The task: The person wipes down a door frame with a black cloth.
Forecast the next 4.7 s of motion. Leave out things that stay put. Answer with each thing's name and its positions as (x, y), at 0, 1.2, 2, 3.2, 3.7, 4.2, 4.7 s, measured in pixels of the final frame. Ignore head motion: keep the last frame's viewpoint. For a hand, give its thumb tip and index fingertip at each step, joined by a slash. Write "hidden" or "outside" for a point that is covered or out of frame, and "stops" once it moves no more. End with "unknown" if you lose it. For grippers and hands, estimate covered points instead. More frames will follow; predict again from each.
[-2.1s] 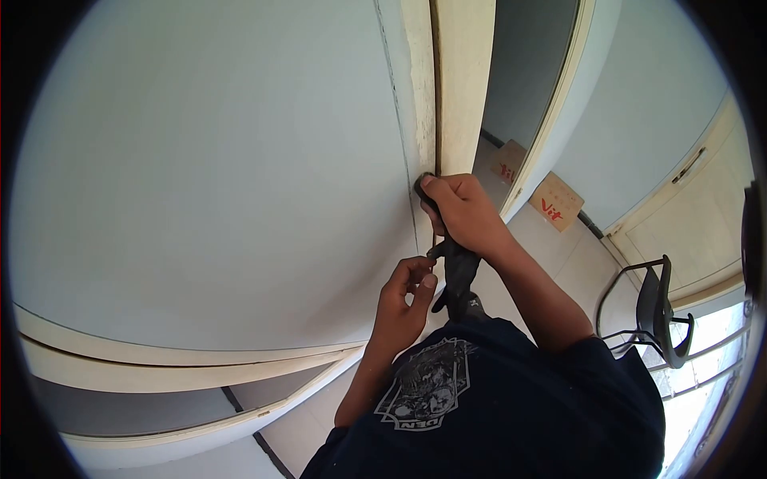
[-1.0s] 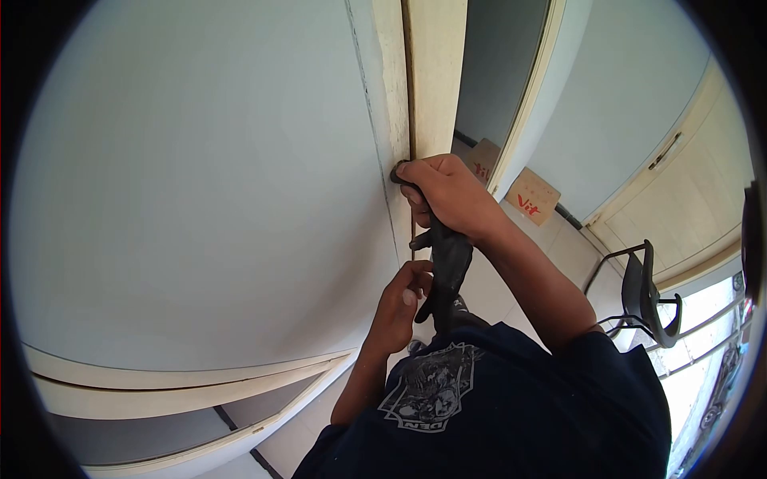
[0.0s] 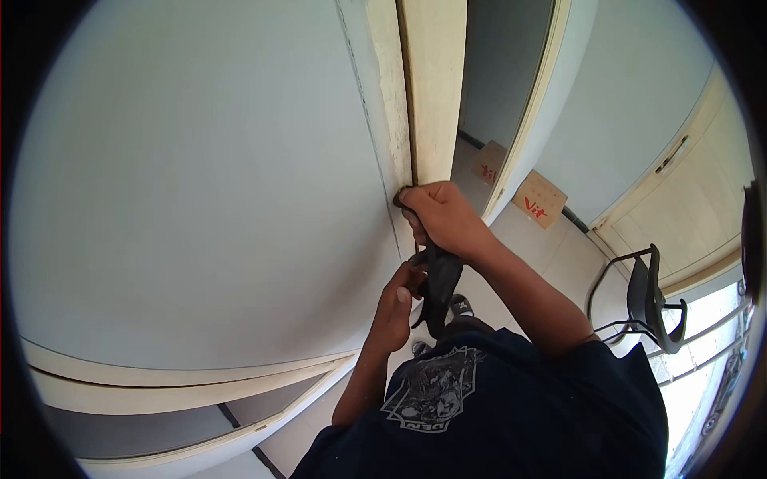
black glove-shaped cloth: (441, 268) (441, 265) (509, 288) (507, 237) (459, 241) (439, 236) (420, 231)
left hand: (398, 286)/(427, 268) (398, 301)/(424, 291) (461, 251)/(456, 247) (512, 244)/(493, 237) (461, 270)/(455, 261) (428, 278)/(426, 268) (421, 276)/(422, 262)
right hand: (402, 193)/(418, 224) (398, 191)/(411, 218) (489, 273)/(487, 281) (493, 193)/(483, 194) (437, 164)/(433, 172) (439, 153)/(445, 148) (425, 167)/(427, 161)

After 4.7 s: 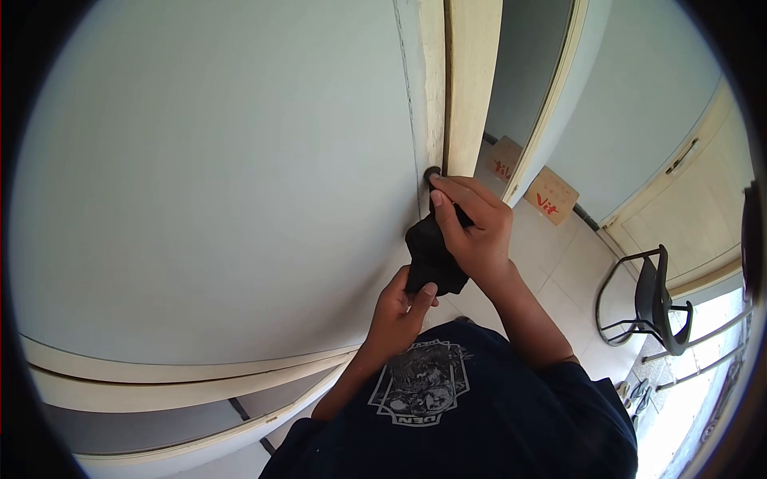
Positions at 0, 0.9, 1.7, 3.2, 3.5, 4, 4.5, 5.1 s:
black glove-shaped cloth: (434, 247) (500, 286) (466, 257) (445, 249) (446, 253) (442, 237) (434, 252) (455, 259)
left hand: (434, 286)/(435, 272) (418, 258)/(440, 261) (479, 282)/(456, 251) (463, 283)/(453, 258) (469, 288)/(461, 260) (462, 286)/(460, 268) (456, 292)/(456, 274) (475, 297)/(474, 288)
right hand: (439, 191)/(441, 185) (499, 238)/(505, 225) (449, 191)/(443, 197) (430, 181)/(438, 209) (428, 187)/(437, 215) (424, 170)/(429, 199) (423, 182)/(431, 212) (426, 182)/(438, 212)

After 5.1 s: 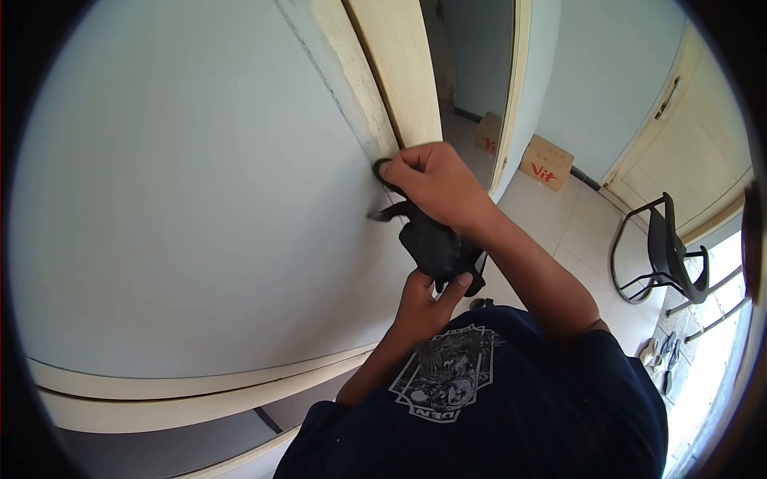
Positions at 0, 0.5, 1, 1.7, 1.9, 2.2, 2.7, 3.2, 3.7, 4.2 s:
black glove-shaped cloth: (434, 239) (431, 235) (418, 220) (440, 251) (415, 223) (438, 240) (416, 217) (422, 224) (429, 234) (436, 243)
left hand: (465, 276)/(465, 266) (466, 272)/(467, 255) (454, 265)/(457, 263) (452, 284)/(454, 272) (446, 281)/(449, 270) (460, 283)/(462, 276) (451, 276)/(454, 275) (444, 274)/(446, 273) (444, 273)/(445, 279) (446, 283)/(448, 289)
right hand: (385, 166)/(405, 194) (382, 155)/(400, 180) (376, 149)/(393, 175) (398, 188)/(411, 205) (373, 148)/(391, 175) (384, 164)/(397, 186) (370, 136)/(379, 159) (373, 146)/(387, 172) (380, 160)/(391, 178) (388, 170)/(398, 191)

